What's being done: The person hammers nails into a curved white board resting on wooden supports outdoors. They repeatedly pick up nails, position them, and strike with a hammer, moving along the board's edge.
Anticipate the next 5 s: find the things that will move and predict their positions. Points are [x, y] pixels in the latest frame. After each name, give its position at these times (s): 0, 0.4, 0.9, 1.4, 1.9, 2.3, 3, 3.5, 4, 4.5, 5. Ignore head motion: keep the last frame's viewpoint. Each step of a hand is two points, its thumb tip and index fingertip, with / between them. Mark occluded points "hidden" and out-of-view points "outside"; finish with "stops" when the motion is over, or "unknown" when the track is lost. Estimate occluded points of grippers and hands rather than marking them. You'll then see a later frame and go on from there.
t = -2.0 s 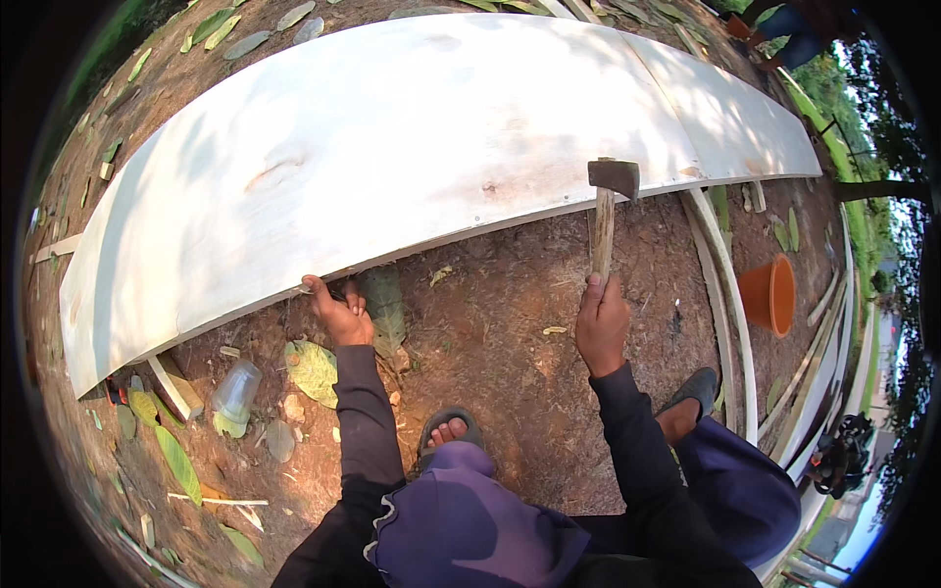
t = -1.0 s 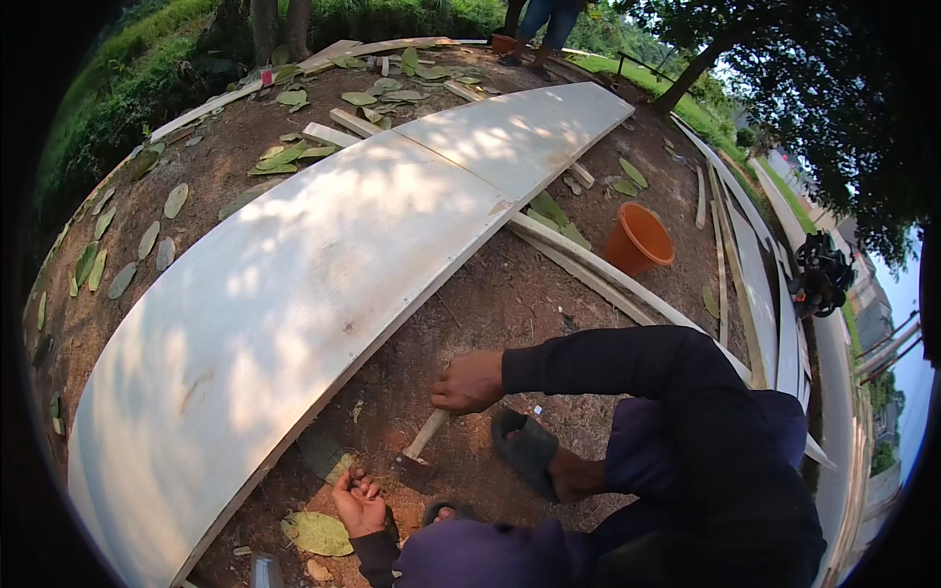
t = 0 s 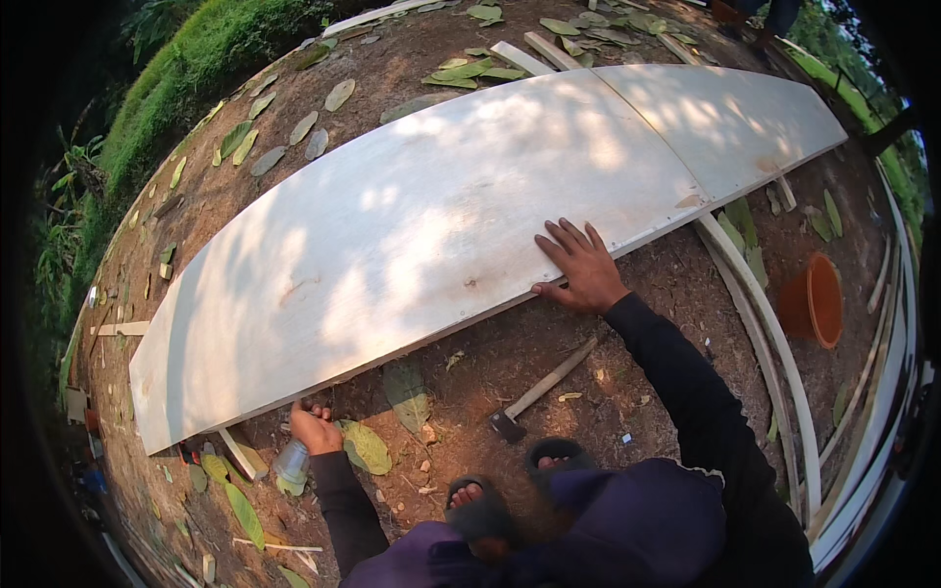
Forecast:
long white plywood board: [426, 220] [426, 220] [426, 220] [426, 220] [426, 220] [426, 220] [377, 266] [382, 260] [339, 266] [331, 267] [331, 282]
bunch of nails: [318, 415] [439, 429] [403, 494] [392, 484] [378, 454] [223, 431] hidden hidden hidden hidden hidden
left hand: [297, 400]/[300, 401] [424, 416]/[425, 403] [381, 473]/[386, 463] [373, 456]/[385, 452] [366, 434]/[376, 440] [211, 433]/[216, 429] [188, 422]/[193, 413] [191, 418]/[192, 412] [190, 422]/[194, 409] [191, 425]/[194, 412] [191, 430]/[196, 421]
right hand: [539, 285]/[544, 240] [448, 438]/[452, 430] [403, 489]/[402, 487] [397, 460]/[404, 466] [409, 447]/[419, 451] [427, 381]/[424, 388] [503, 330]/[463, 332] [505, 328]/[462, 322] [505, 311]/[477, 303] [503, 305]/[479, 300] [483, 326]/[468, 332]

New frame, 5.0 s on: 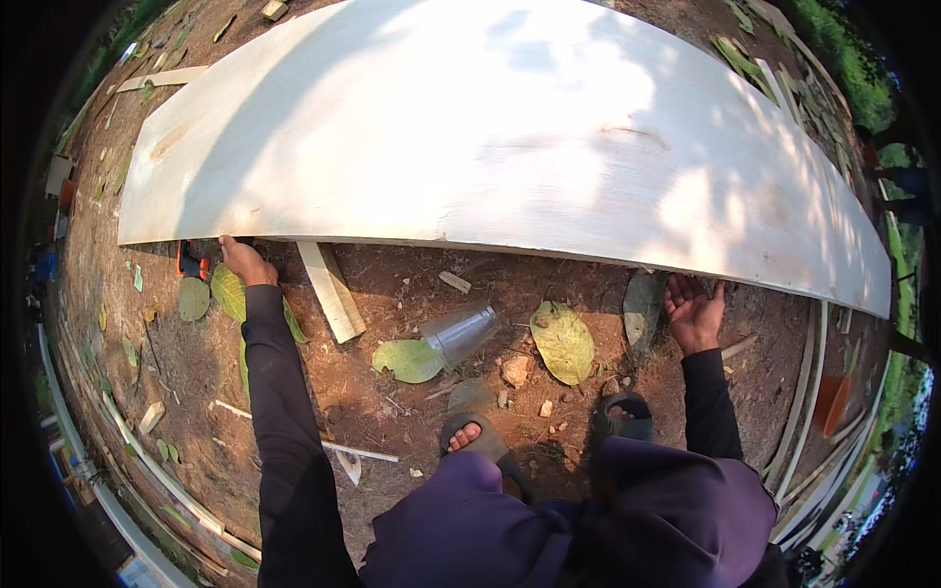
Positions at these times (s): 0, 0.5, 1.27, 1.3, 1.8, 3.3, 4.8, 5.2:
left hand: [215, 240]/[223, 228] [244, 260]/[260, 255] [312, 162]/[306, 183] [315, 159]/[308, 180] [360, 198]/[367, 212] [526, 250]/[523, 252] [238, 221]/[243, 225] [246, 218]/[246, 220]
right hand: [719, 278]/[684, 269] [597, 297]/[597, 272] [523, 216]/[510, 184] [517, 226]/[508, 187] [517, 242]/[509, 192] [533, 237]/[527, 225] [535, 234]/[520, 194] [533, 234]/[520, 193]

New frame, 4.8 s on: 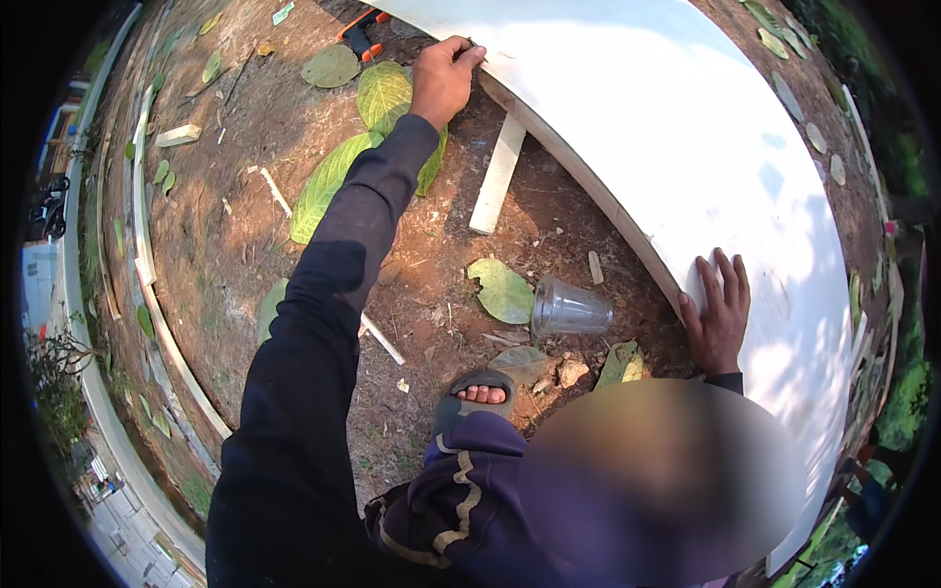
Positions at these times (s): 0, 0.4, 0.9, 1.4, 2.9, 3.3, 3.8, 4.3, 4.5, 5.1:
single metal nail: [472, 43] [486, 46] [492, 50] [487, 49] hidden hidden [448, 60] [500, 47] [493, 49] [463, 41]
left hand: [482, 49]/[475, 56] [494, 54]/[486, 55] [497, 57]/[490, 56] [496, 55]/[487, 56] [461, 72]/[466, 72] [479, 87]/[483, 79] [456, 58]/[464, 61] [503, 55]/[502, 54] [497, 58]/[496, 58] [471, 51]/[471, 44]
right hand: [685, 295]/[703, 261] [684, 294]/[703, 260] [684, 296]/[702, 262] [685, 293]/[701, 260] [689, 292]/[705, 257] [690, 290]/[709, 257] [691, 292]/[707, 259] [688, 293]/[706, 259] [684, 294]/[702, 260] [662, 390]/[689, 377]

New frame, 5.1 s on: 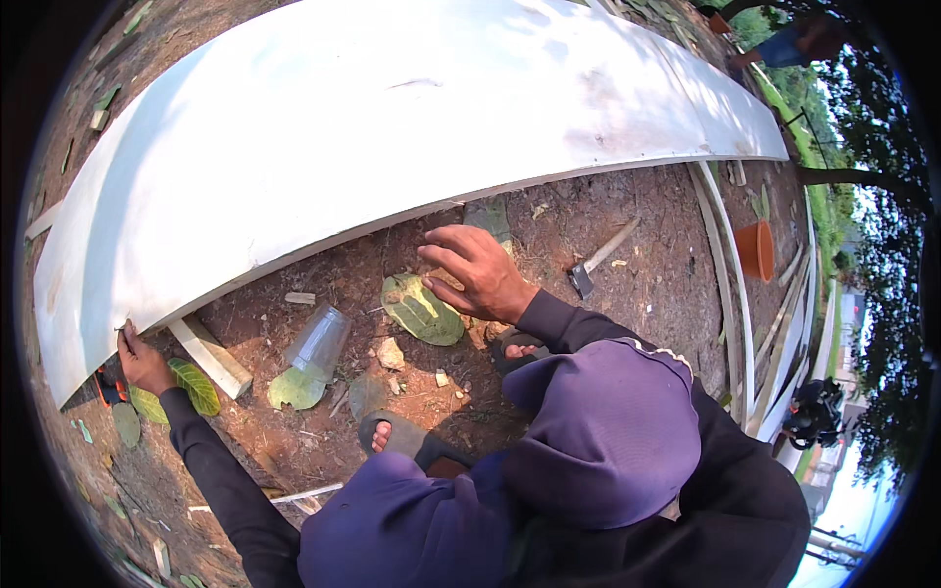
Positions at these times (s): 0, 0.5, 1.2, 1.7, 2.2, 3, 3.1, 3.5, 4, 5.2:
wooden-handled hatchet hammer: [603, 254] [598, 264] [355, 277] [95, 389] [98, 396] [150, 340] [155, 332] [156, 328] [149, 344] [154, 341]
left hand: [126, 329]/[124, 322] [127, 317]/[125, 314] [132, 318]/[132, 315] [135, 316]/[135, 313] [135, 318]/[133, 313] [137, 321]/[132, 319] [142, 323]/[134, 329] [153, 315]/[149, 331] [152, 314]/[147, 316] [150, 316]/[146, 318]
right hand: [435, 280]/[430, 246] [615, 270]/[611, 249] [430, 296]/[414, 283] [158, 330]/[156, 314] [150, 330]/[150, 315] [219, 310]/[218, 290] [229, 306]/[225, 284] [232, 305]/[226, 282] [233, 306]/[206, 279] [230, 295]/[216, 275]

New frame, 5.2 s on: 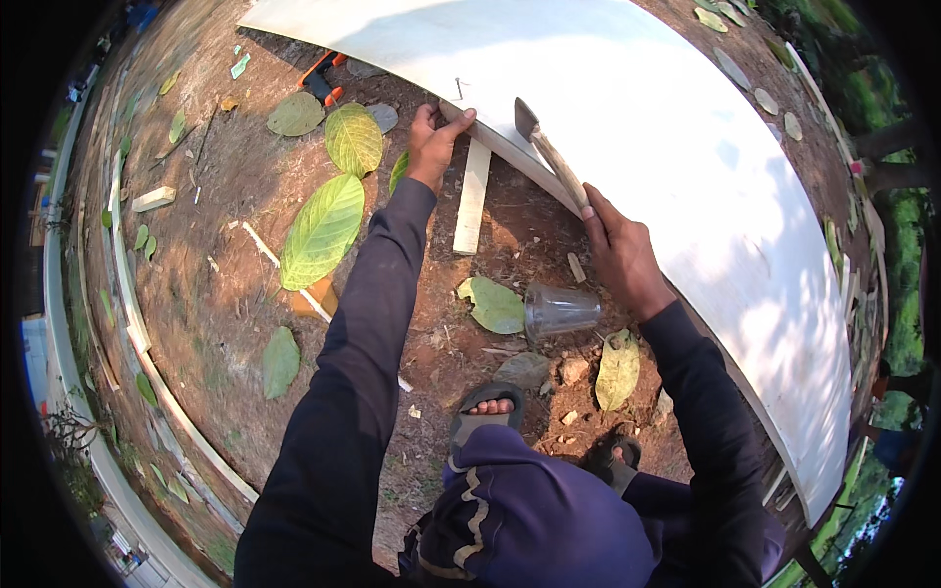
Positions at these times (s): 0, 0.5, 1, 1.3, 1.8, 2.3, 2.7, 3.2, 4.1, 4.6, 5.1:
wooden-handled hatchet hammer: [551, 156] [542, 164] [550, 173] [633, 250] [753, 419] [621, 198] [491, 95] [489, 77] [483, 81] [504, 37] [488, 59]
left hand: [476, 111]/[454, 103] [480, 103]/[465, 129] [489, 97]/[472, 110] [492, 97]/[477, 107] [486, 98]/[475, 103] [514, 101]/[501, 117] [516, 113]/[505, 142] [511, 114]/[504, 136] [509, 109]/[502, 134] [510, 110]/[505, 133] [505, 107]/[499, 121]
right hand: [590, 213]/[589, 186] [557, 223]/[563, 204] [562, 235]/[573, 215] [623, 310]/[635, 293] [729, 429]/[723, 423] [613, 256]/[616, 244] [519, 152]/[538, 168] [521, 134]/[540, 151] [508, 154]/[528, 169] [523, 99]/[548, 115] [538, 100]/[553, 118]

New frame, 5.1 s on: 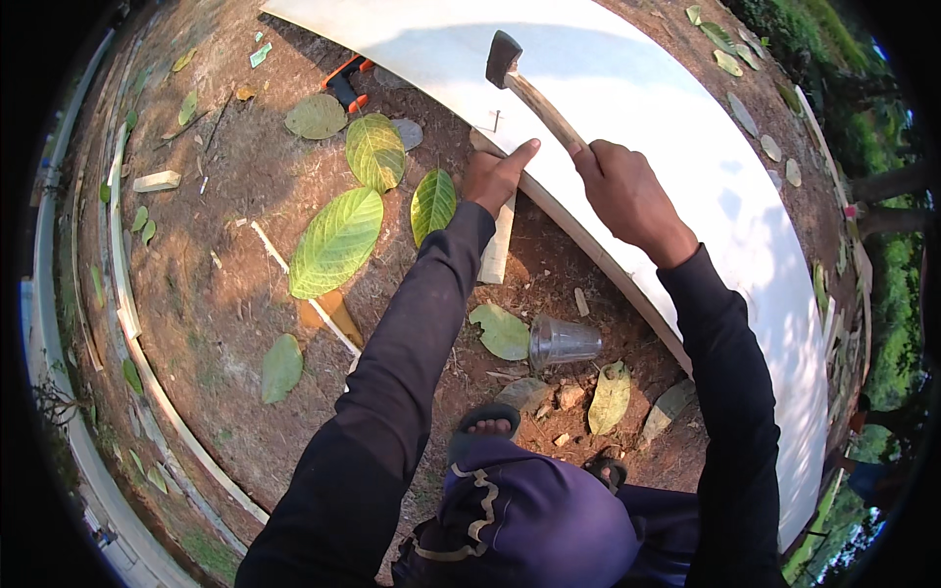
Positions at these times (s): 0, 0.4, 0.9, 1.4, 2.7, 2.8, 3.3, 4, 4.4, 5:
wooden-handled hatchet hammer: [535, 100] [555, 79] [620, 59] [564, 140] [539, 103] [553, 74] [643, 29] [560, 122] [567, 138] [654, 43]
left hand: [536, 142]/[525, 152] [539, 141]/[528, 156] [545, 146]/[532, 160] [545, 161]/[505, 179] [569, 199]/[564, 222] [565, 198]/[561, 222] [556, 193]/[551, 223] [560, 190]/[561, 228] [563, 190]/[556, 218] [560, 193]/[558, 230]
right hand: [578, 150]/[588, 166] [596, 123]/[609, 158] [603, 119]/[610, 156] [593, 202]/[602, 230] [568, 158]/[586, 190] [580, 136]/[590, 168] [630, 70]/[615, 102] [585, 172]/[595, 194] [590, 181]/[601, 200] [639, 84]/[636, 116]

